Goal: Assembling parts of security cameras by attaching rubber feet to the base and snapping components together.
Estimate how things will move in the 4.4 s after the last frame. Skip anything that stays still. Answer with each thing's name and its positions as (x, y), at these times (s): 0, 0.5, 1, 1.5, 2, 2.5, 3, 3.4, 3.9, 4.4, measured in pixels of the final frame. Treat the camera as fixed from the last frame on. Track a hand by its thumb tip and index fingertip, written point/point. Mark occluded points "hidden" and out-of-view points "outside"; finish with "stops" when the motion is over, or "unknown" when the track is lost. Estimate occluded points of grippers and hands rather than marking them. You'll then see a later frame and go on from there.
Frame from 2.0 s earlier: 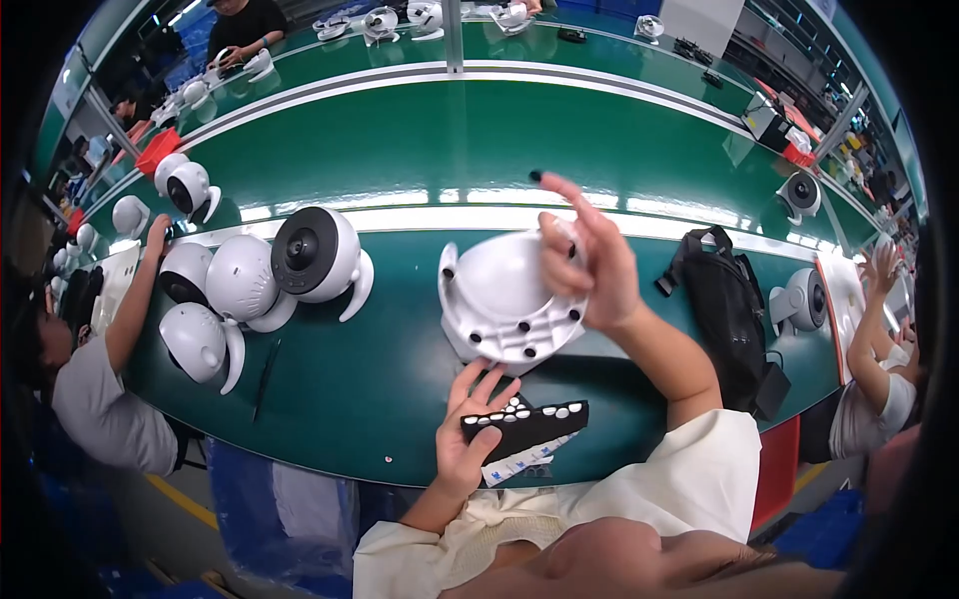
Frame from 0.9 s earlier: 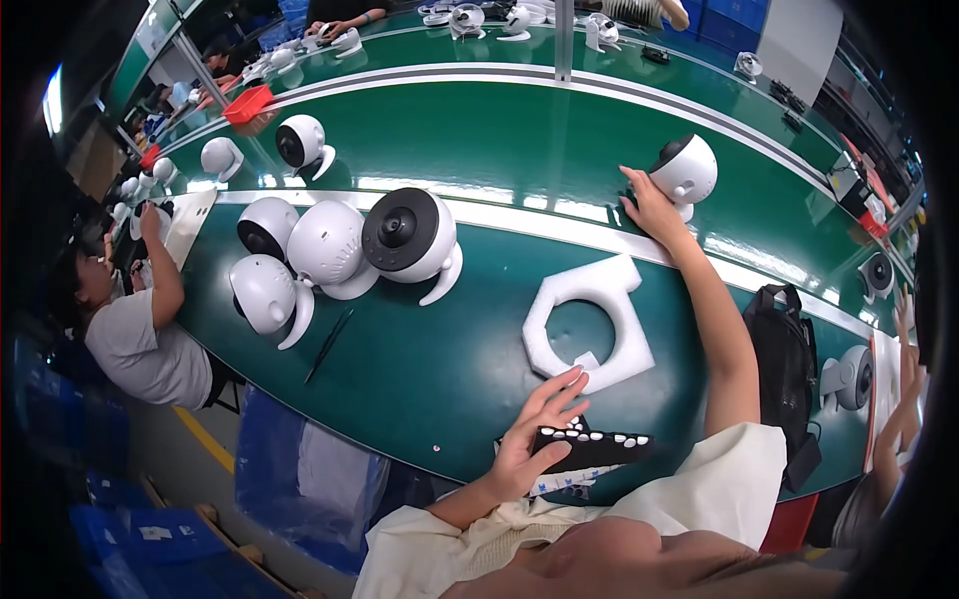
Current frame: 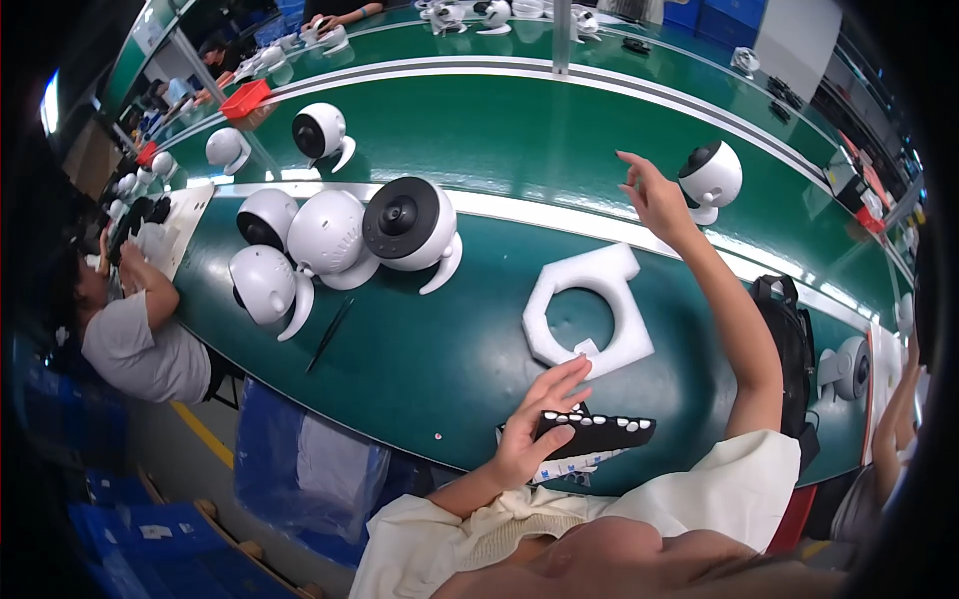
white dome security camera: (847, 368) (847, 368) (842, 365) (861, 289) (586, 306) (575, 327) (595, 307) (602, 300) (586, 299) (574, 299)
black sheet of rubber feet: (593, 436) (576, 423) (572, 422) (582, 433) (577, 445) (581, 414) (625, 385) (614, 386) (587, 388) (593, 401)
small black rubber foot: hidden hidden hidden hidden (622, 204) (622, 225) (647, 240) (643, 217) (627, 228) (564, 299)
small black rubber foot: hidden hidden hidden hidden (674, 190) (669, 212) (674, 223) (691, 190) (676, 208) (583, 216)
left hand: (572, 433)/(585, 414) (566, 416)/(570, 377) (561, 413)/(567, 379) (559, 425)/(572, 416) (539, 441)/(550, 427) (563, 428)/(556, 404) (605, 394)/(602, 377) (576, 396)/(589, 385) (574, 398)/(564, 379) (581, 405)/(570, 398)
right hand: (628, 191)/(621, 156) (789, 297)/(823, 243) (851, 338)/(884, 369) (860, 280)/(862, 286) (664, 353)/(669, 197) (663, 322)/(664, 216) (675, 274)/(673, 228) (654, 279)/(686, 195) (635, 288)/(670, 216) (580, 306)/(596, 217)

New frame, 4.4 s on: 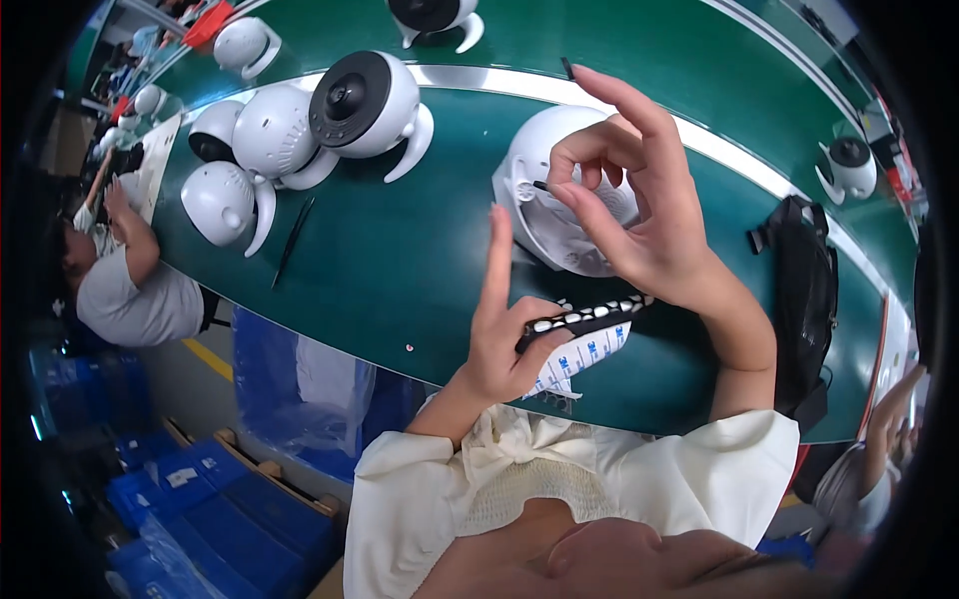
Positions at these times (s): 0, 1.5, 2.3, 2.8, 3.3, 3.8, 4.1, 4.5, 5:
small black rubber foot: (568, 67) (515, 83) (521, 149) (509, 149) (534, 117) (537, 120) (532, 120) (530, 130) (530, 153)
left hand: (569, 325)/(556, 314) (591, 333)/(568, 316) (588, 335)/(566, 315) (587, 338)/(569, 318) (584, 330)/(565, 312) unknown
right hand: (567, 195)/(587, 68) (558, 203)/(552, 86) (559, 194)/(557, 141) (523, 205)/(538, 141) (575, 200)/(561, 115) (570, 202)/(565, 116) (568, 201)/(558, 119) (571, 196)/(557, 131) (565, 198)/(554, 147)

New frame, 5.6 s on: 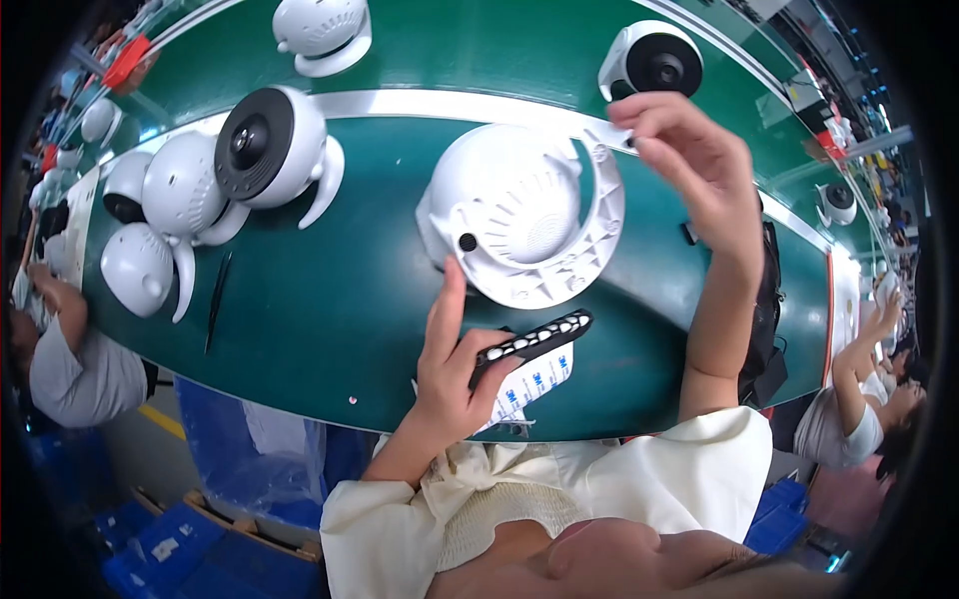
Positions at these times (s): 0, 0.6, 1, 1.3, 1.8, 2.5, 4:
black sheet of rubber feet: (532, 343) (528, 342) (526, 343) (525, 345) (515, 369) (497, 377) (522, 396)
small black rubber foot: (631, 142) (604, 152) stops
left hand: (515, 352)/(500, 338) (504, 348)/(496, 333) (502, 349)/(497, 335) (503, 353)/(497, 338) (490, 373)/(475, 354) (504, 373)/(494, 362) (520, 404)/(512, 384)
right hand: (644, 147)/(635, 141) (610, 163)/(609, 153) (609, 169)/(616, 160) (600, 171)/(619, 170) (555, 383)/(560, 319) (560, 375)/(560, 367) (605, 123)/(600, 71)

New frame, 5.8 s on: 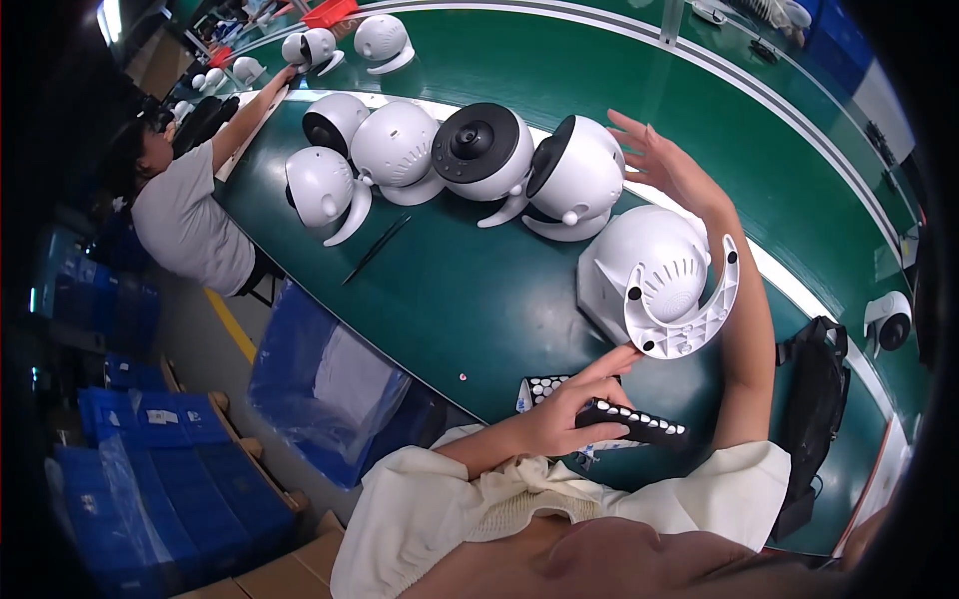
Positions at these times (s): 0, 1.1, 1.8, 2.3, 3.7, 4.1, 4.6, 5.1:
black sheet of rubber feet: (632, 422) (595, 385) (602, 384) (646, 429) (633, 402) (643, 412) (641, 408) (634, 385)
small black rubber foot: hidden hidden hidden (703, 300) hidden (675, 341) stops
left hand: (621, 433)/(627, 417) (570, 386)/(560, 376) (586, 379)/(582, 371) (632, 432)/(637, 414) (614, 393)/(617, 381) (627, 409)/(629, 399) (623, 402)/(625, 391) (630, 396)/(629, 362)
right hand: (651, 126)/(611, 117) (632, 386)/(638, 377) (661, 396)/(658, 368) (701, 338)/(713, 301) (713, 332)/(709, 324) (686, 353)/(683, 344) (681, 356)/(682, 346) (658, 405)/(667, 367)

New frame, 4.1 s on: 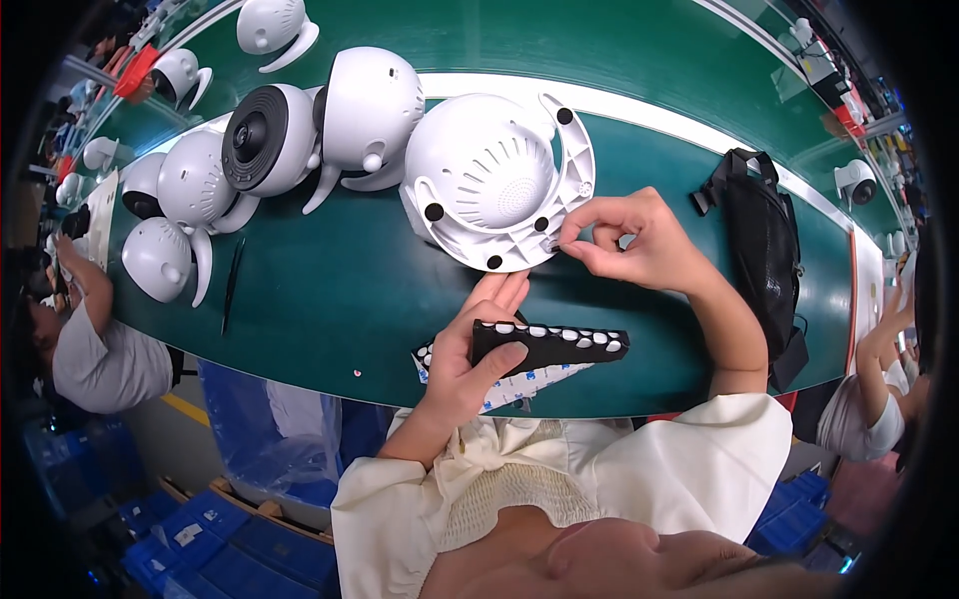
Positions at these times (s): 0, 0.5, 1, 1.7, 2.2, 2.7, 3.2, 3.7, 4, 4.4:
black sheet of rubber feet: (548, 343) (543, 340) (525, 315) (515, 318) (513, 320) (510, 327) (533, 311) (534, 328) (535, 330) (526, 323)
small black rubber foot: hidden hidden hidden hidden hidden hidden (595, 220) (584, 199) (579, 197) (575, 200)
left hand: (526, 348)/(526, 333) (516, 342)/(516, 327) (528, 327)/(510, 289) (511, 319)/(506, 309) (513, 321)/(505, 310) (515, 324)/(506, 322) (522, 320)/(520, 295) (517, 334)/(514, 319) (519, 337)/(518, 322) (512, 334)/(511, 315)
right hand: (577, 251)/(567, 243) (571, 258)/(567, 247) (563, 327)/(550, 283) (562, 311)/(559, 292) (565, 315)/(558, 288) (565, 317)/(551, 299) (609, 223)/(612, 212) (601, 202)/(591, 195) (595, 204)/(589, 191) (590, 209)/(586, 191)

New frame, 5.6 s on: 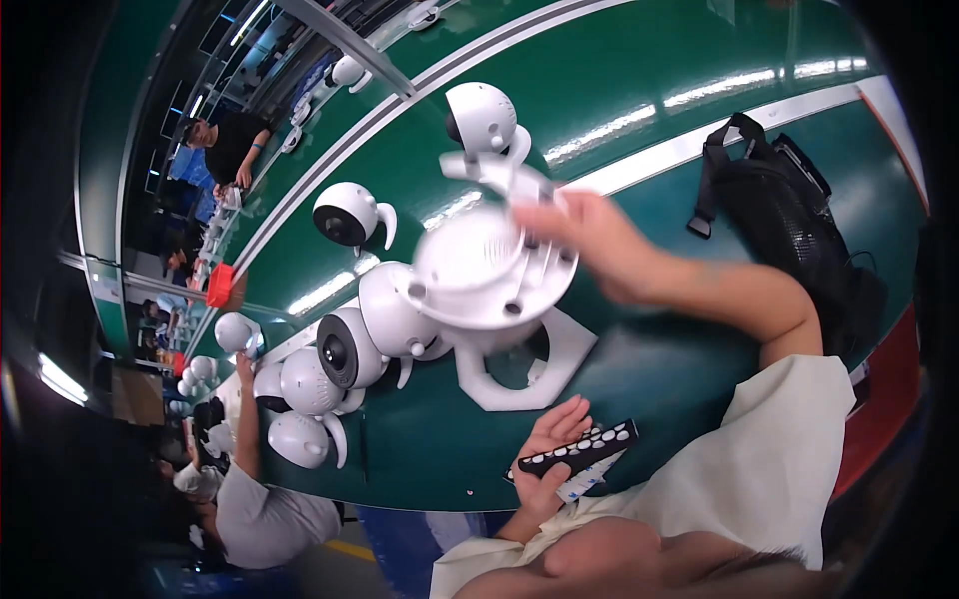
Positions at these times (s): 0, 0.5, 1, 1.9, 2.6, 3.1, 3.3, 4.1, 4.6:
white dome security camera: (487, 258) (618, 41) (604, 57) (668, 38) stops
white dome security camera: (482, 120) (482, 120) (482, 120) (581, 72) (622, 52) (559, 25) (510, 205) (545, 331) (518, 368)
black sheet of rubber feet: (578, 451) (580, 459) (583, 457) (579, 450) (546, 458) (571, 432) (549, 457) (553, 444) (509, 447)
left hand: (565, 464)/(565, 450) (566, 471)/(573, 454) (568, 471)/(574, 453) (561, 466)/(563, 452) (537, 472)/(534, 434) (557, 438)/(562, 421) (536, 472)/(538, 449) (536, 455)/(522, 405) (493, 465)/(496, 432)
right hand: (515, 212)/(511, 231) (609, 74)/(604, 68) (597, 108)/(612, 84) (600, 110)/(622, 95) (638, 90)/(637, 94) (589, 78)/(583, 85) (574, 257)/(563, 265) (588, 364)/(633, 399) (619, 433)/(607, 383)

